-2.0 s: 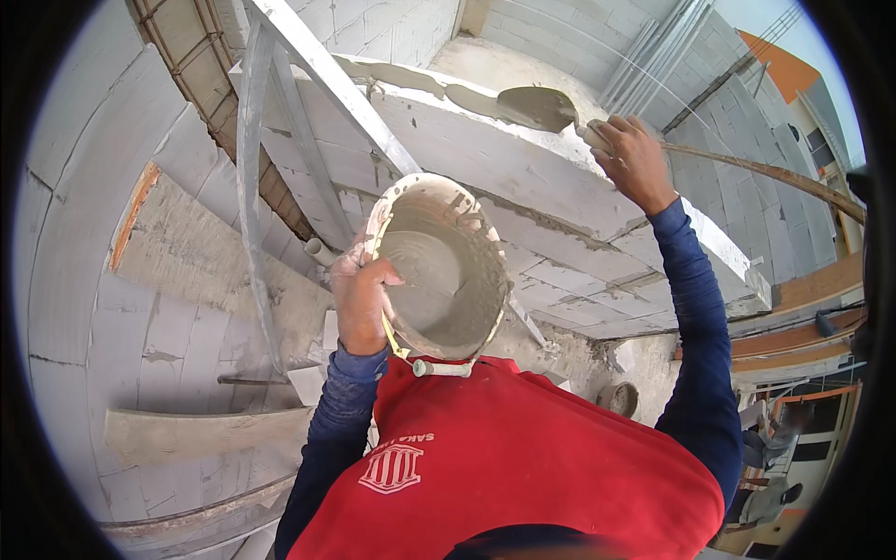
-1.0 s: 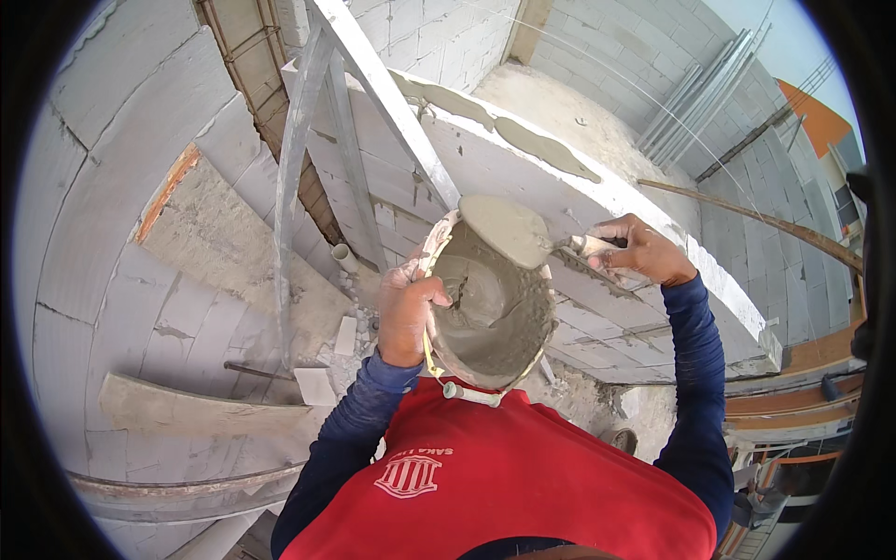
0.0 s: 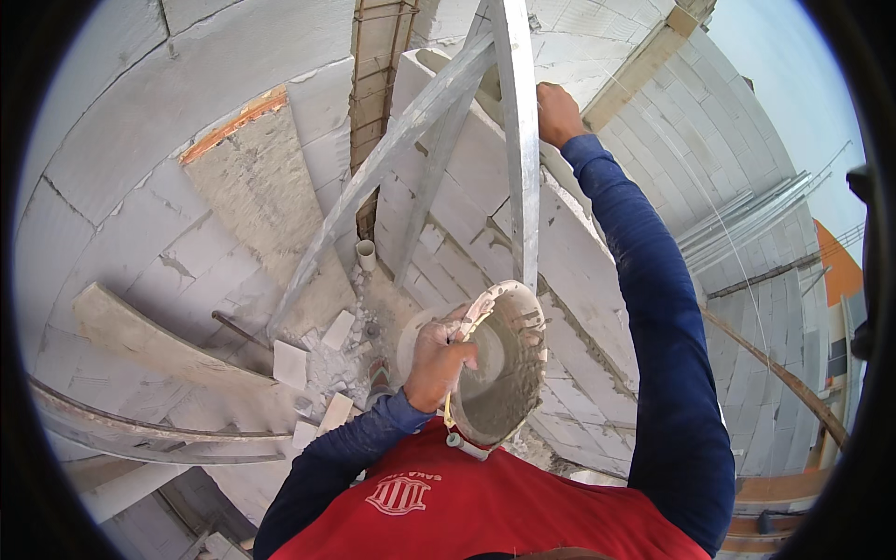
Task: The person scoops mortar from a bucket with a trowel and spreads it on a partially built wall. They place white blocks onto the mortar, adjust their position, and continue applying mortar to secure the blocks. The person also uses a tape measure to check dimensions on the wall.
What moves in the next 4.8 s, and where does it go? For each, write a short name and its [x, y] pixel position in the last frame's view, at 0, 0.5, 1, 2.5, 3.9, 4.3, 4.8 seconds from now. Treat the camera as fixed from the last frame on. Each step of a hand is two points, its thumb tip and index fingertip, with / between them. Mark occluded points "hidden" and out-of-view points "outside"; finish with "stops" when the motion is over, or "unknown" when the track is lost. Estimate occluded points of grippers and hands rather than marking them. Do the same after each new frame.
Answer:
cream plastic mortar bucket: [496, 364] [498, 367] [535, 391] [546, 398] [588, 402] [594, 428] [631, 441]
mortar trowel with pale handle: [489, 84] [559, 104] [524, 376] [659, 281] [690, 318] [591, 405] [648, 409]
left hand: [472, 357]/[487, 313] [463, 357]/[481, 328] [507, 371]/[528, 338] [521, 372]/[531, 366] [571, 366]/[572, 361] [591, 405]/[613, 372] [623, 409]/[624, 408]
right hand: [530, 103]/[531, 100] [579, 151]/[582, 152] [530, 419]/[537, 407] [680, 330]/[687, 310] [691, 371]/[706, 355] [599, 442]/[606, 432] [663, 457]/[668, 437]

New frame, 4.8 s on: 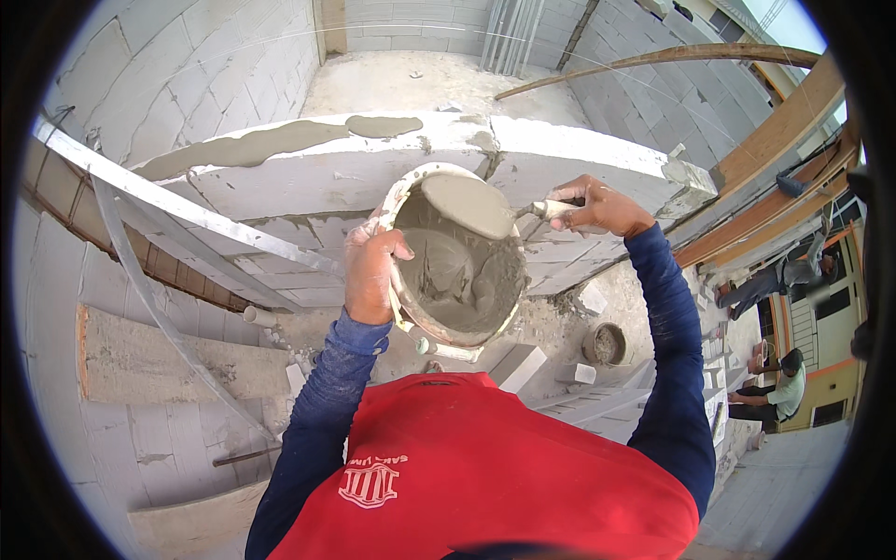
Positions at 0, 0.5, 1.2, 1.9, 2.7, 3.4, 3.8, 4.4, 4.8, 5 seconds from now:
cream plastic mortar bucket: [454, 259] [469, 261] [513, 248] [506, 260] [521, 244] [465, 267] [388, 247] [338, 286] [345, 282] [339, 270]
mortar trowel with pale handle: [483, 206] [537, 110] [531, 236] [539, 218] [607, 135] [491, 286] [490, 163] [457, 240] [419, 322] [435, 254]
left hand: [401, 243]/[399, 242] [431, 243]/[436, 206] [476, 229]/[475, 226] [476, 241]/[485, 218] [483, 223]/[492, 204] [441, 248]/[447, 205] [345, 237]/[358, 194] [313, 269]/[332, 226] [316, 265]/[335, 225] [302, 256]/[305, 241]
right hand: [554, 229]/[546, 207] [586, 167]/[590, 145] [588, 252]/[585, 234] [601, 242]/[597, 221] [656, 175]/[657, 152] [512, 298]/[502, 277] [528, 189]/[538, 158] [484, 256]/[482, 230] [427, 330]/[427, 311] [452, 272]/[458, 241]

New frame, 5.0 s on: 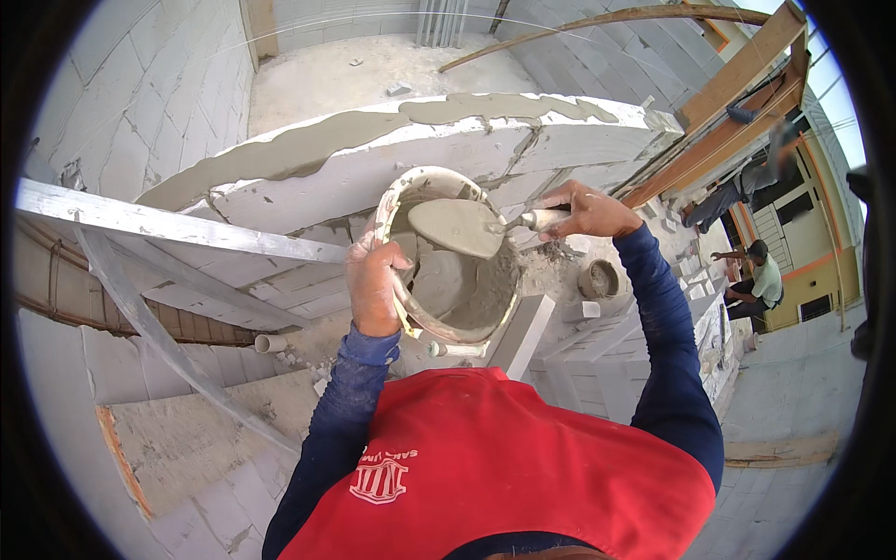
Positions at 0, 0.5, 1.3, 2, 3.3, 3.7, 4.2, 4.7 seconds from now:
cream plastic mortar bucket: [447, 258] [474, 265] [467, 340] [438, 348] stops
mortar trowel with pale handle: [470, 227] [442, 94] [443, 361] [443, 361] [443, 361] [443, 361] hidden hidden
white aerated concrete block: [522, 336] [522, 336] [522, 336] [521, 338] [487, 375] [555, 295] outside outside
left hand: [398, 254]/[394, 238] [423, 266]/[419, 267] [445, 335]/[443, 335] [408, 385]/[398, 383] [461, 394]/[480, 349] [546, 359]/[579, 259] unknown
right hand: [543, 235]/[534, 208] [541, 164]/[543, 140] [511, 383]/[519, 387] [512, 355]/[532, 355] [544, 404]/[544, 364] [635, 337]/[650, 279] [726, 111]/[788, 56] outside

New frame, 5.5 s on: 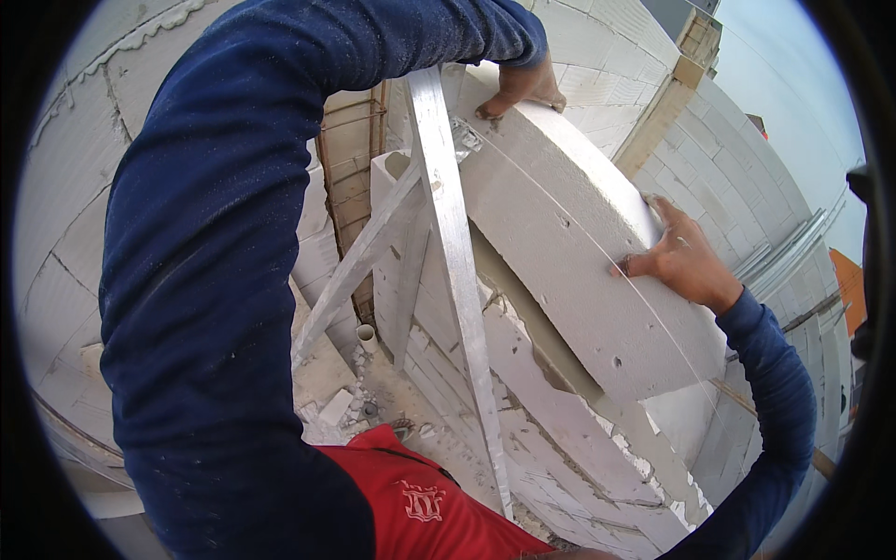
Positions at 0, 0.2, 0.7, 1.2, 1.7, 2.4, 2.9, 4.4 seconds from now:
white aerated concrete block: [577, 245] [558, 239] [555, 257] [540, 255] [507, 230] [531, 255] [539, 252] [547, 255]
left hand: [474, 112]/[549, 99] [456, 111]/[529, 97] [435, 116]/[506, 109] [450, 100]/[519, 103] [352, 112]/[358, 100] [358, 154]/[370, 148] [361, 152]/[368, 144] [374, 155]/[382, 149]
right hand: [621, 271]/[647, 205] [605, 257]/[630, 194] [581, 251]/[609, 208] [565, 263]/[597, 212] [561, 262]/[598, 203] [636, 280]/[658, 251] [633, 337]/[663, 266] [573, 380]/[621, 342]

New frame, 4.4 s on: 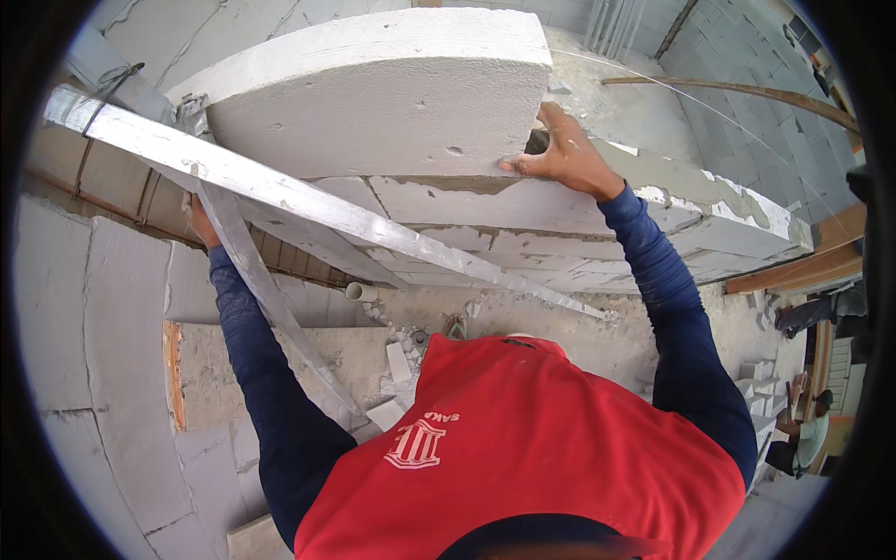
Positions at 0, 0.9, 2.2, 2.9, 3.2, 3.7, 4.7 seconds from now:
left hand: [201, 185]/[204, 174] [208, 177]/[205, 171] [595, 307]/[588, 306] [681, 294]/[675, 296] [730, 304]/[722, 304] [737, 296]/[732, 294] [758, 371]/[748, 364]
right hand: [506, 173]/[521, 103] [501, 176]/[514, 112] [669, 409]/[666, 411] [716, 373]/[709, 376] [691, 378]/[685, 379] [703, 363]/[694, 370] [759, 426]/[753, 432]

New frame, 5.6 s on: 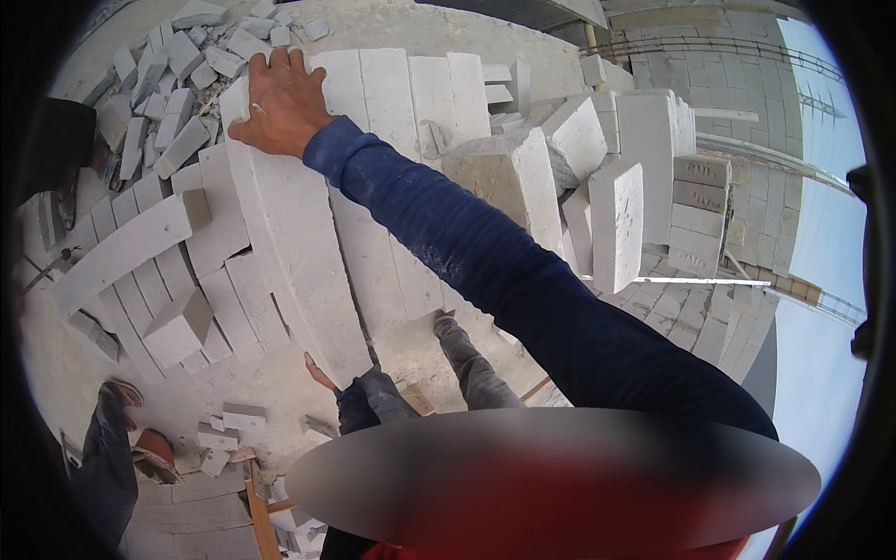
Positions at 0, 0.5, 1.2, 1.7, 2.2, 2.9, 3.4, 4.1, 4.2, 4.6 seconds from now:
mortar trowel with pale handle: hidden hidden [616, 226] [616, 226] [616, 226] [616, 226] [616, 226] [616, 226] [615, 229] [595, 223]
white aerated concrete block: [291, 231] [529, 412] [663, 368] [667, 335] [675, 293] [684, 267] [698, 226] [686, 222] [682, 226] [670, 221]
left hand: [306, 355]/[314, 336] [281, 461]/[285, 430] [638, 333]/[617, 324] [636, 294]/[623, 294] [652, 260]/[643, 264] [688, 245]/[684, 234] [724, 215]/[721, 199] [690, 218]/[697, 222] [680, 220]/[689, 227] [673, 217]/[683, 224]
right hand: [242, 132]/[266, 76] [621, 345]/[615, 297] [660, 360]/[655, 363] [670, 337]/[664, 342] [674, 293]/[668, 299] [661, 285]/[652, 295] [647, 259]/[639, 257] [624, 215]/[617, 211] [618, 217]/[610, 218] [600, 214]/[591, 222]

